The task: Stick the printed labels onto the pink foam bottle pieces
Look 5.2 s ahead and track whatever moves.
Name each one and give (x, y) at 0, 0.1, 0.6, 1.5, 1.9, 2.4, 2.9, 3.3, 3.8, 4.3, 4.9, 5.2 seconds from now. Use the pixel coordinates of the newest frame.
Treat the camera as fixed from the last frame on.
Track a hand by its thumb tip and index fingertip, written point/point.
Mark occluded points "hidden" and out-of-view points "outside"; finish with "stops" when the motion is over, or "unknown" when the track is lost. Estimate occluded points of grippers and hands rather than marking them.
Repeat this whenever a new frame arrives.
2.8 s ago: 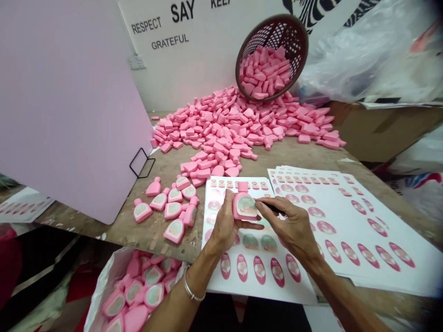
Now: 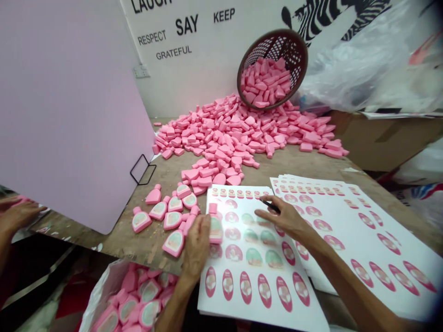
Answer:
black tweezers: (272, 207) (263, 188) (262, 197) (262, 215) (262, 216) (269, 219) (265, 225) (262, 224) (257, 222) (249, 222) (198, 213) (181, 231)
pink foam bottle: (203, 221) (194, 221) (181, 231) (181, 231) (181, 231) (181, 231) (181, 231) (181, 231) (181, 231) (181, 231) (181, 231) (162, 240)
pink foam bottle: hidden hidden hidden (238, 221) (237, 221) (235, 220) (236, 221) (233, 221) (231, 219) (231, 220) (142, 209) hidden
pink foam bottle: (175, 204) (175, 204) (175, 204) (175, 204) (175, 204) (175, 204) (175, 204) (175, 204) (175, 204) (175, 204) (175, 204) (167, 214)
pink foam bottle: (190, 200) (190, 200) (190, 200) (190, 200) (190, 200) (190, 200) (190, 200) (190, 200) (190, 200) (190, 200) (190, 200) (180, 204)
pink foam bottle: (173, 219) (173, 219) (173, 219) (173, 219) (173, 219) (173, 219) (173, 219) (173, 219) (173, 219) (173, 219) (173, 219) (150, 244)
pink foam bottle: (174, 242) (174, 242) (174, 242) (174, 242) (174, 242) (174, 242) (174, 242) (174, 242) (174, 242) (174, 242) (174, 242) (149, 271)
pink foam bottle: (190, 222) (190, 222) (190, 222) (190, 222) (190, 222) (190, 222) (190, 222) (190, 222) (190, 222) (190, 222) (191, 226) (172, 241)
green printed label: (203, 222) (194, 222) (181, 230) (181, 230) (181, 230) (181, 230) (181, 230) (181, 230) (181, 230) (181, 230) (181, 230) (161, 239)
green printed label: hidden hidden (249, 218) (249, 218) (249, 218) (249, 218) (238, 222) (235, 223) (233, 221) (233, 222) (145, 209) hidden
right hand: (253, 209)/(255, 198) (249, 191)/(253, 187) (238, 165)/(242, 168) (259, 214)/(261, 218) (260, 214)/(261, 218) (257, 214)/(265, 217) (247, 220)/(244, 218) (244, 220)/(242, 219) (242, 219)/(243, 215) (233, 224)/(239, 211) (198, 240)/(198, 206) (167, 255)/(178, 217)

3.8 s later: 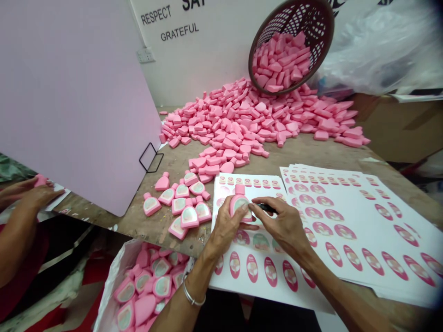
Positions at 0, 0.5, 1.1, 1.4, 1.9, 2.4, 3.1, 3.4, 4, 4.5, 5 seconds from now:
black tweezers: (267, 208) (258, 209) (206, 201) (190, 216) (154, 249) (151, 261) (144, 282) (207, 172) (247, 188) (291, 206) (291, 207)
pink foam bottle: (190, 216) (190, 216) (190, 216) (171, 224) hidden hidden hidden hidden hidden hidden hidden
pink foam bottle: (240, 205) (240, 207) (152, 195) hidden hidden hidden hidden hidden hidden hidden hidden
pink foam bottle: hidden hidden hidden hidden hidden hidden hidden hidden (231, 193) (269, 206) (271, 202)
pink foam bottle: (182, 190) (182, 190) (182, 190) (176, 200) hidden hidden hidden hidden hidden hidden hidden
pink foam bottle: (190, 178) (190, 178) (190, 178) (190, 178) (190, 178) (179, 185) hidden hidden hidden hidden hidden
pink foam bottle: (197, 188) (197, 188) (197, 188) (188, 192) hidden hidden hidden hidden hidden hidden hidden
pink foam bottle: (179, 205) (179, 205) (179, 205) (160, 228) hidden hidden hidden hidden hidden hidden hidden
pink foam bottle: (179, 227) (179, 227) (179, 227) (163, 250) hidden hidden hidden hidden hidden hidden hidden
pink foam bottle: (203, 210) (203, 210) (201, 211) (183, 225) hidden hidden hidden hidden hidden hidden hidden
green printed label: (190, 215) (190, 215) (190, 215) (171, 223) hidden hidden hidden hidden hidden hidden hidden
green printed label: (242, 207) (242, 209) (155, 195) hidden hidden hidden hidden hidden hidden hidden hidden
left hand: (249, 202)/(247, 199) (238, 204)/(242, 204) (155, 188)/(158, 188) (156, 204)/(159, 203) (106, 255)/(113, 265) (171, 189)/(171, 184) (114, 287)/(121, 288) (167, 218)/(173, 221) (233, 195)/(236, 195) (272, 201)/(268, 206) (272, 198)/(268, 203)
right hand: (252, 205)/(253, 202) (242, 210)/(248, 199) (207, 225)/(206, 194) (177, 237)/(187, 203) (153, 252)/(155, 225) (177, 196)/(184, 184) (139, 297)/(141, 269) (207, 179)/(208, 170) (254, 199)/(251, 202) (286, 204)/(286, 204) (282, 205)/(284, 206)

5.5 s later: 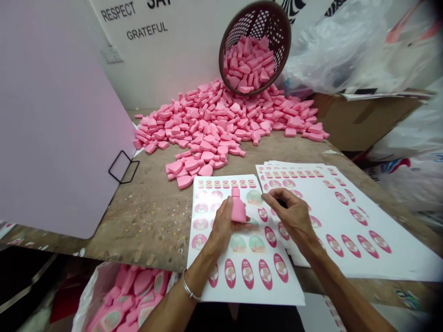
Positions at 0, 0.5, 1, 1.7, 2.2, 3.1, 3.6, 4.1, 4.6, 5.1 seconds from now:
black tweezers: (280, 202) (264, 215) (263, 216) (252, 209) (231, 200) (243, 214) (250, 222) (248, 225) (249, 223) (254, 229)
pink foam bottle: (237, 207) (233, 211) (231, 212) (226, 211) (213, 215) (159, 206) stops
pink foam bottle: hidden hidden hidden hidden hidden (197, 187) (221, 233) (220, 233) (220, 233) (215, 235)
green printed label: (254, 197) (236, 213) (234, 213) (228, 213) (214, 216) (159, 206) stops
green printed label: (236, 225) (236, 225) (236, 225) (236, 225) (236, 225) (236, 225) (236, 225) (236, 225) (237, 227) (228, 230)
left hand: (233, 196)/(242, 203) (218, 198)/(241, 204) (215, 198)/(240, 204) (232, 211)/(234, 204) (216, 212)/(219, 206) (189, 199)/(189, 193) (228, 223)/(228, 224) (228, 223)/(229, 223) (228, 223)/(229, 223) (203, 217)/(224, 219)
right hand: (264, 196)/(265, 197) (244, 210)/(242, 205) (242, 210)/(240, 205) (240, 206)/(242, 198) (217, 202)/(222, 193) (202, 185)/(210, 189) (246, 219)/(248, 221) (244, 223)/(246, 226) (242, 222)/(248, 225) (237, 224)/(235, 219)

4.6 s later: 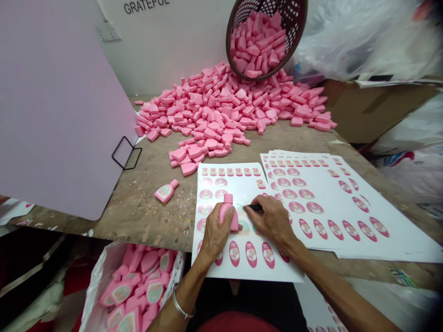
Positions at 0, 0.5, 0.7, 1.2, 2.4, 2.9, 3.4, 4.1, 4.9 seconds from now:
black tweezers: (255, 207) (261, 212) (256, 215) (253, 214) (238, 185) (276, 190) (274, 205) (276, 207) (272, 210)
pink foam bottle: (228, 214) (226, 213) (226, 213) (225, 212) hidden hidden (159, 209) stops
green printed label: (242, 212) (235, 213) (230, 216) (227, 214) hidden hidden (158, 208) stops
left hand: (235, 206)/(235, 207) (211, 200)/(230, 203) (209, 199)/(232, 203) (209, 199)/(231, 201) (169, 187)/(167, 184) (191, 170)/(192, 166) (255, 202)/(253, 208) stops
right hand: (247, 206)/(253, 210) (245, 207)/(242, 203) (237, 212)/(235, 209) (234, 211)/(233, 209) (224, 188)/(229, 183) (264, 186)/(264, 187) (269, 204)/(269, 204) (268, 205)/(268, 207) (264, 207)/(268, 209)

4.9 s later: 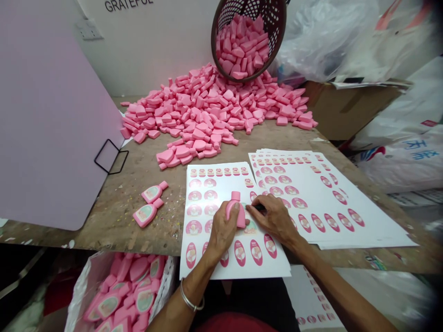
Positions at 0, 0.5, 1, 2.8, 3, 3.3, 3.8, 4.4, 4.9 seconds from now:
black tweezers: (259, 208) (260, 206) (270, 207) (244, 199) (231, 205) (221, 158) (206, 152) (248, 221) (248, 223)
pink foam bottle: (235, 211) (236, 211) (230, 210) (222, 218) (207, 213) (164, 208) (150, 209) stops
pink foam bottle: hidden hidden hidden hidden hidden hidden (203, 161) (213, 235) (218, 235)
green printed label: (248, 213) (248, 211) (245, 206) (223, 219) (209, 215) (167, 209) (149, 208) stops
left hand: (240, 203)/(241, 208) (240, 202)/(241, 208) (220, 199)/(235, 203) (231, 216)/(231, 206) (192, 204)/(207, 208) (164, 203)/(167, 205) (178, 195)/(173, 184) (224, 229)/(222, 229) (225, 229)/(224, 228)
right hand: (251, 205)/(255, 208) (251, 206)/(255, 206) (254, 202)/(253, 197) (224, 205)/(228, 192) (217, 223)/(222, 197) (217, 161)/(215, 159) (195, 157)/(201, 156) (242, 220)/(244, 220) (238, 223)/(245, 224)

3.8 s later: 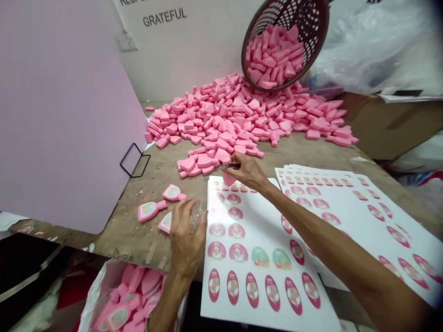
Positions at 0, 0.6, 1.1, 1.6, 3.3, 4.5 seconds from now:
black tweezers: (233, 166) (284, 254) (282, 256) (297, 269) (265, 258) (283, 256)
pink foam bottle: (229, 175) (244, 268) (249, 269) (247, 268) (239, 261) hidden
green printed label: (260, 256) (260, 256) (262, 258) (260, 269) (241, 263) hidden
left hand: (205, 214)/(200, 200) (260, 265)/(253, 261) (260, 264)/(255, 259) (227, 249)/(247, 251) (235, 260)/(239, 250) (272, 280)/(268, 270)
right hand: (222, 171)/(227, 169) (277, 253)/(278, 252) (271, 254)/(278, 257) (274, 262)/(269, 254) (241, 275)/(246, 241) (280, 273)/(264, 263)

